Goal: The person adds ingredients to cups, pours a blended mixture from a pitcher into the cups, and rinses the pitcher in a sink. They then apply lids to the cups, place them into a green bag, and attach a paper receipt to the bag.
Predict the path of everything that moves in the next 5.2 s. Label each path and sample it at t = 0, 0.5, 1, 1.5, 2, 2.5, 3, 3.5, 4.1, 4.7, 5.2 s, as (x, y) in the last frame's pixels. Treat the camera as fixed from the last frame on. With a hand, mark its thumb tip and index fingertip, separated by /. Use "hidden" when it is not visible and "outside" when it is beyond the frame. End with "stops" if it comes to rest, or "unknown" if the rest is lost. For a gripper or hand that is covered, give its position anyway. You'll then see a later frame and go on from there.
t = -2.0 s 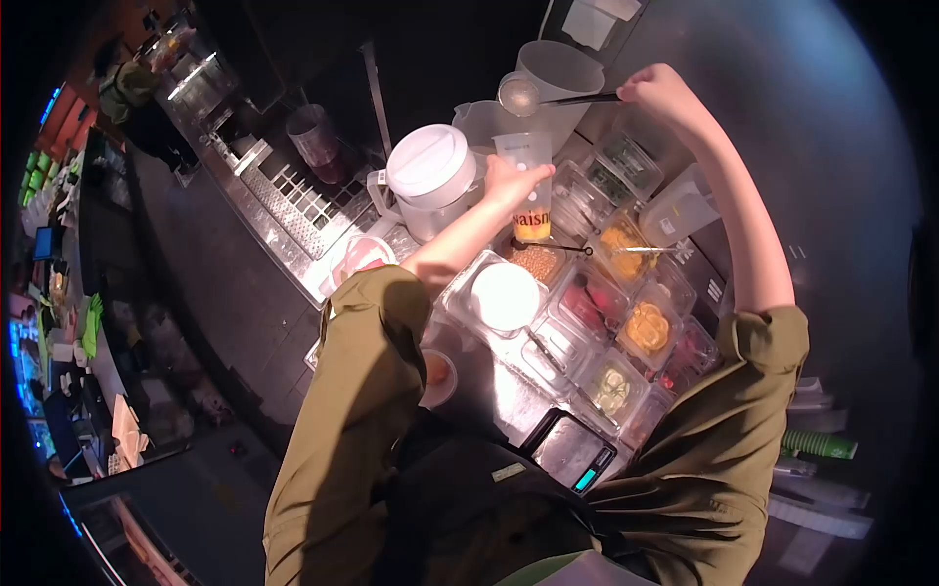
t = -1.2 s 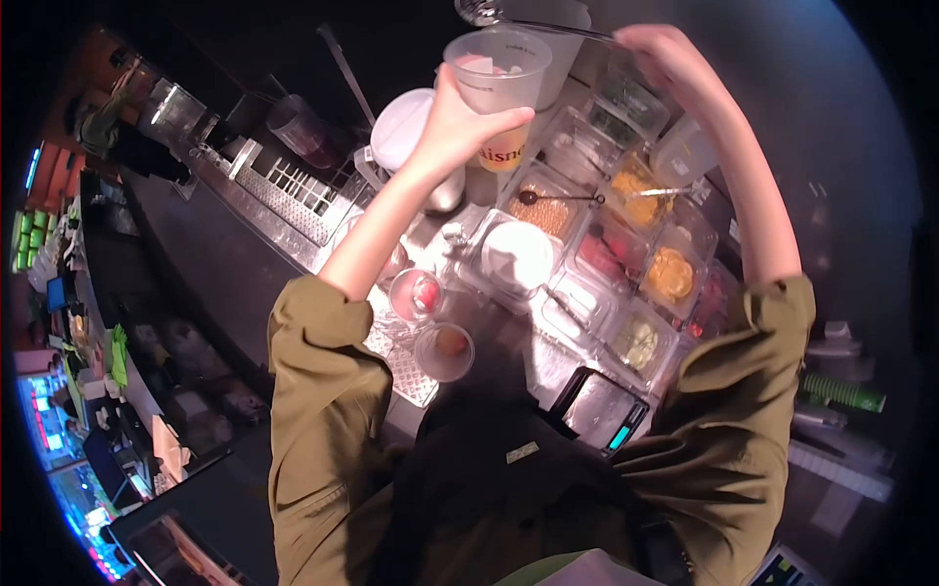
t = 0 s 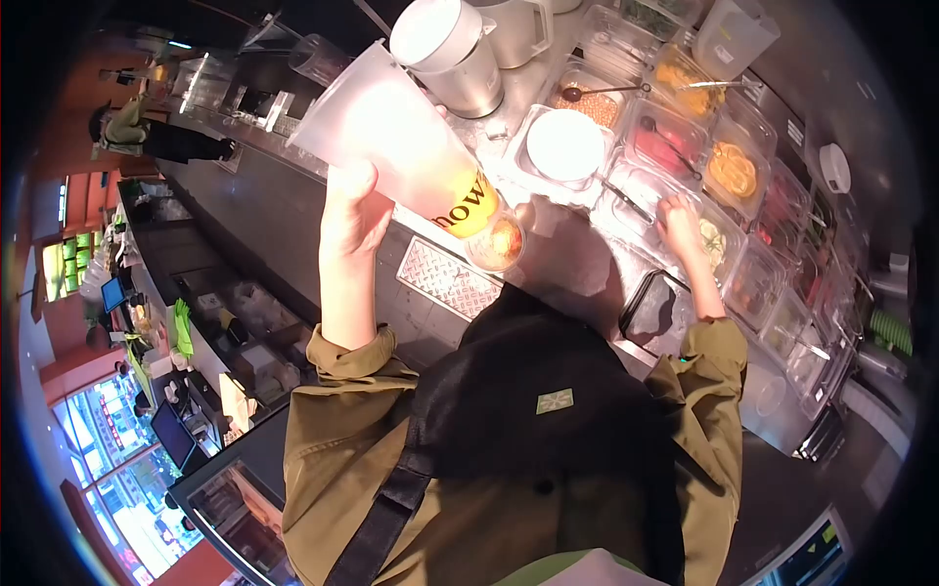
clear printed cup with yellow fruit: (403, 146) (334, 157) (573, 73) (854, 235) hidden (625, 345) hidden hidden (629, 335) (669, 225) (623, 228)
long steel ladle: (638, 209) (638, 209) (638, 209) (638, 209) (638, 209) (638, 209) (644, 224) (653, 228) (661, 241) (717, 273) (714, 249)
clear square container lid: (646, 208) (654, 268) (570, 260) hidden hidden hidden (611, 276) stops
left hand: (370, 166)/(401, 90) (253, 180)/(401, 62) (630, 190)/(500, 25) (758, 328)/(754, 134) (729, 314)/(780, 232) unknown
right hand: (661, 224)/(663, 208) (680, 282)/(678, 261) (591, 277)/(596, 262) (742, 290)/(792, 182) (869, 446)/(872, 241) (635, 357)/(619, 315) (676, 263)/(679, 262) (678, 273)/(677, 273) (681, 278)/(675, 280) (749, 356)/(752, 339) (733, 320)/(731, 314)

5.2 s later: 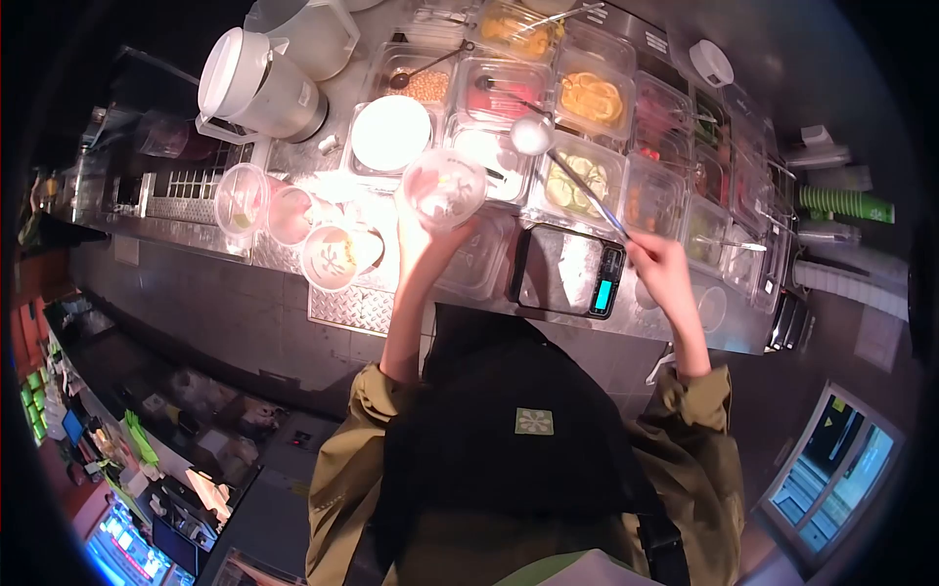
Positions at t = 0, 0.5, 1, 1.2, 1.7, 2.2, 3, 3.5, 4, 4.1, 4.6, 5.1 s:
clear printed cup with yellow fruit: (443, 193) (418, 228) (460, 196) (476, 187) (438, 252) (415, 305) stops
clear printed cup with orange fruit: (337, 256) (337, 256) (337, 256) (337, 256) (337, 256) (337, 256) (340, 259) (398, 183) (422, 139) (408, 149) (363, 203) (361, 199)
long steel ladle: (575, 179) (499, 196) (553, 182) (558, 196) (547, 240) (538, 187) (499, 198) (546, 158) (521, 169) (552, 157) (520, 165) (490, 186)
left hand: (476, 222)/(420, 171) (449, 260)/(417, 215) (476, 224)/(432, 177) (492, 216)/(447, 167) (478, 262)/(427, 219) (442, 306)/(399, 280) (375, 280)/(340, 259) (424, 210)/(377, 159) (442, 183)/(397, 117) (433, 189)/(388, 130) (400, 235)/(360, 192) (396, 234)/(386, 219)
right hand: (627, 246)/(622, 241) (548, 225)/(543, 224) (604, 242)/(593, 243) (630, 276)/(622, 270) (627, 314)/(612, 307) (591, 218)/(588, 215) (545, 220)/(537, 224) (607, 226)/(594, 224) (625, 252)/(616, 228) (632, 247)/(622, 234) (568, 202)/(563, 194) (530, 209)/(533, 206)

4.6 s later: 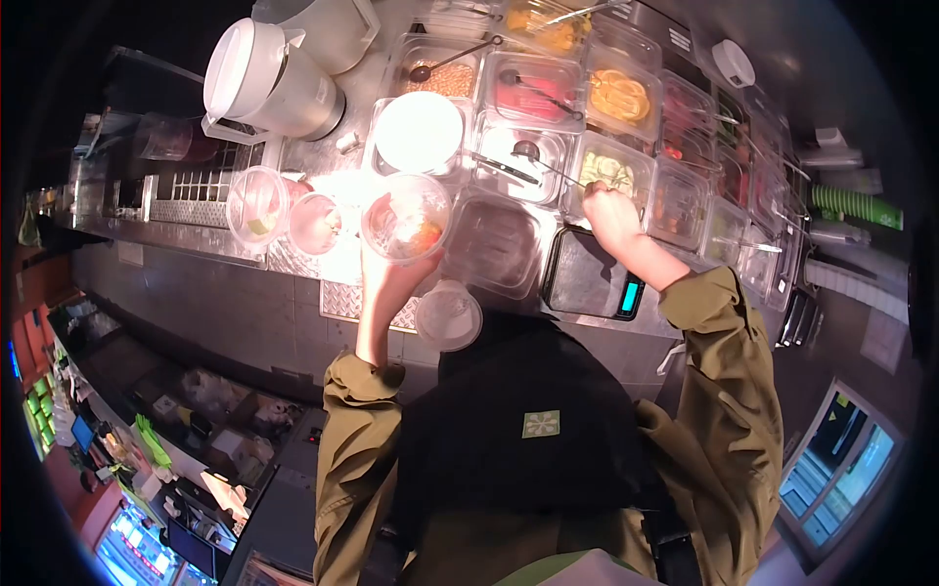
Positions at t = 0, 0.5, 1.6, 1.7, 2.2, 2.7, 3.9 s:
clear printed cup with orange fruit: (406, 218) (402, 212) (455, 167) (444, 179) (431, 200) (434, 191) (431, 180)
long steel ladle: (556, 170) (530, 192) (547, 197) (583, 176) (546, 176) (530, 190) (593, 176)
left hand: (441, 248)/(395, 200) (436, 247)/(422, 228) (470, 204)/(423, 144) (468, 205)/(423, 150) (453, 230)/(417, 173) (456, 224)/(421, 175) (461, 219)/(420, 160)
right hand: (603, 209)/(598, 199) (567, 216)/(570, 212) (640, 275)/(631, 249) (652, 268)/(645, 250) (589, 217)/(586, 207) (581, 207)/(574, 209) (657, 270)/(644, 259)

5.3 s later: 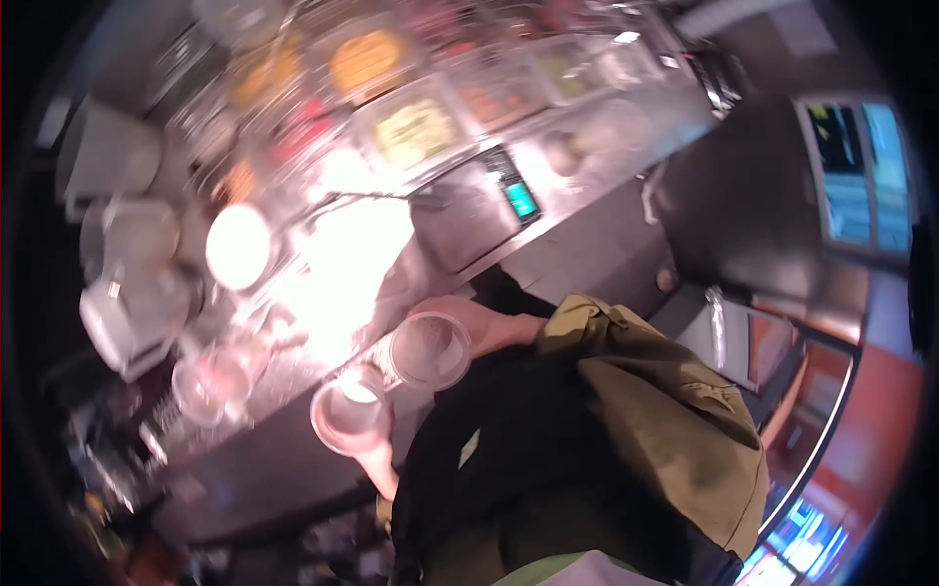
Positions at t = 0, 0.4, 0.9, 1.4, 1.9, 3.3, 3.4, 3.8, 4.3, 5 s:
clear printed cup with yellow fruit: (427, 350) (692, 185) (686, 99) stops
clear printed cup with orange fruit: (352, 410) (674, 221) (675, 117) stops
strip of printed order labels: hidden (730, 119) (730, 119) (712, 133) (718, 163) (736, 134) (767, 144) stops
white and green order sticker: hidden hidden hidden hidden hidden (737, 112) (752, 116) (798, 113) (821, 69) hidden
left hand: (400, 399)/(340, 380) (664, 238)/(658, 197) (666, 127)/(654, 105) (684, 213)/(680, 201) (702, 161)/(699, 154) (736, 120)/(738, 116) (752, 127)/(753, 122) (802, 115)/(807, 110) (829, 72)/(829, 66) unknown
right hand: (440, 365)/(412, 320) (665, 195)/(689, 173) (688, 124)/(696, 93) (712, 152)/(708, 147) (737, 214)/(735, 214) (735, 157)/(732, 154) (749, 147)/(747, 140) (792, 109)/(791, 110) (824, 67)/(826, 67) outside

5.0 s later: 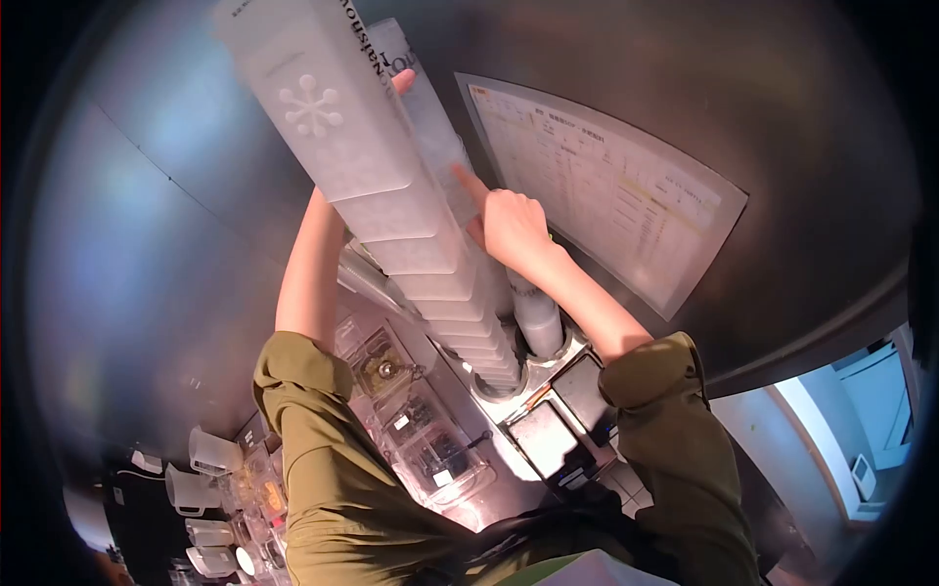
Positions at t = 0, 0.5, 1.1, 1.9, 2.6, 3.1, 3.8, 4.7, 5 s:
white and green order sticker: hidden hidden hidden outside outside outside outside (225, 562) (220, 557)
tall clear cup with snowflake logo: (403, 81) (152, 28) outside outside outside outside outside (221, 555) (216, 550)
clear plastic container lid: hidden hidden hidden hidden hidden outside (232, 488) (256, 463) (256, 463)
steel fruit scoop with thin handle: hidden hidden hidden hidden hidden hidden (236, 465) (245, 478) (225, 491)
left hand: (411, 83)/(395, 92) (151, 10)/(148, 14) outside outside outside outside outside (219, 569)/(232, 561) (213, 563)/(227, 554)
right hand: (485, 225)/(464, 161) (490, 232)/(464, 170) outside/(627, 566) outside outside outside (242, 485)/(242, 482) (242, 458)/(240, 454) (231, 491)/(228, 487)

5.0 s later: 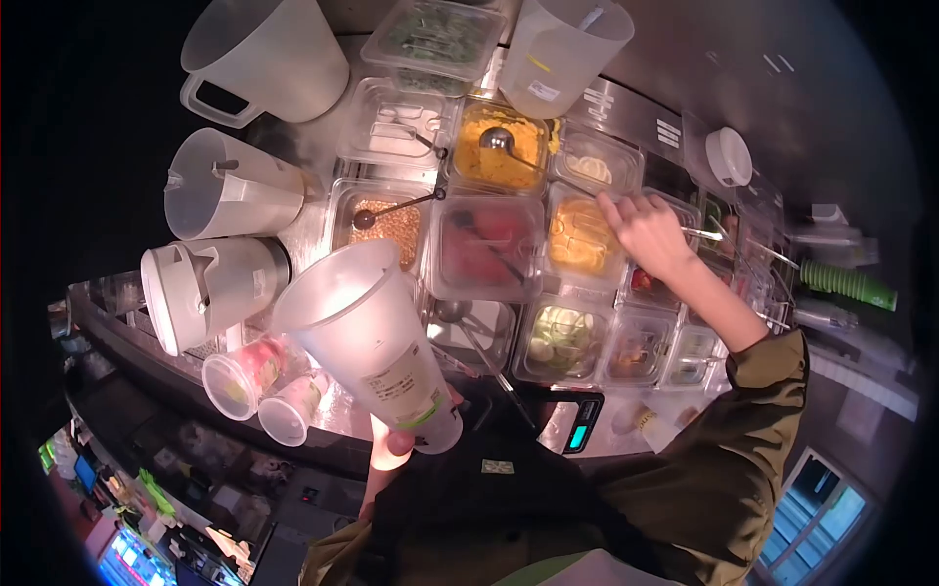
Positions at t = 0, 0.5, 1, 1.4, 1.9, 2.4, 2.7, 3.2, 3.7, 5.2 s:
white and green order sticker: (406, 388) (402, 396) (417, 412) (398, 405) hidden hidden hidden hidden hidden hidden
tall clear cup with snowflake logo: (371, 346) (369, 350) (363, 353) (353, 411) (402, 216) (483, 189) (510, 175) (437, 180) (350, 404) (384, 443)
clear plastic container lid: (596, 164) (596, 164) (596, 164) (596, 164) (596, 164) (596, 164) (596, 164) (596, 164) (598, 188) (499, 197)
steel fruit scoop with thin handle: (540, 167) (591, 183) (536, 181) (522, 180) (552, 190) (623, 202) (655, 260) (665, 183) (509, 168) (509, 168)
translucent square container lid: (489, 245) (489, 245) (489, 245) (489, 245) (489, 245) (489, 245) (489, 245) (489, 245) (489, 245) (609, 283)
left hand: (400, 438)/(420, 368) (399, 452)/(417, 378) (417, 459)/(422, 380) (450, 428)/(371, 343) (467, 276)/(361, 246) (465, 252)/(426, 197) (525, 225)/(466, 167) (493, 233)/(415, 186) (448, 412)/(384, 367) (456, 448)/(379, 406)
right hand: (628, 218)/(611, 192) (656, 265)/(643, 229) (585, 231)/(577, 208) (573, 225)/(567, 215) (602, 213)/(591, 218) (700, 285)/(687, 266) (747, 367)/(747, 343) (739, 319)/(719, 299) (564, 205)/(565, 181) (586, 288)/(587, 268)

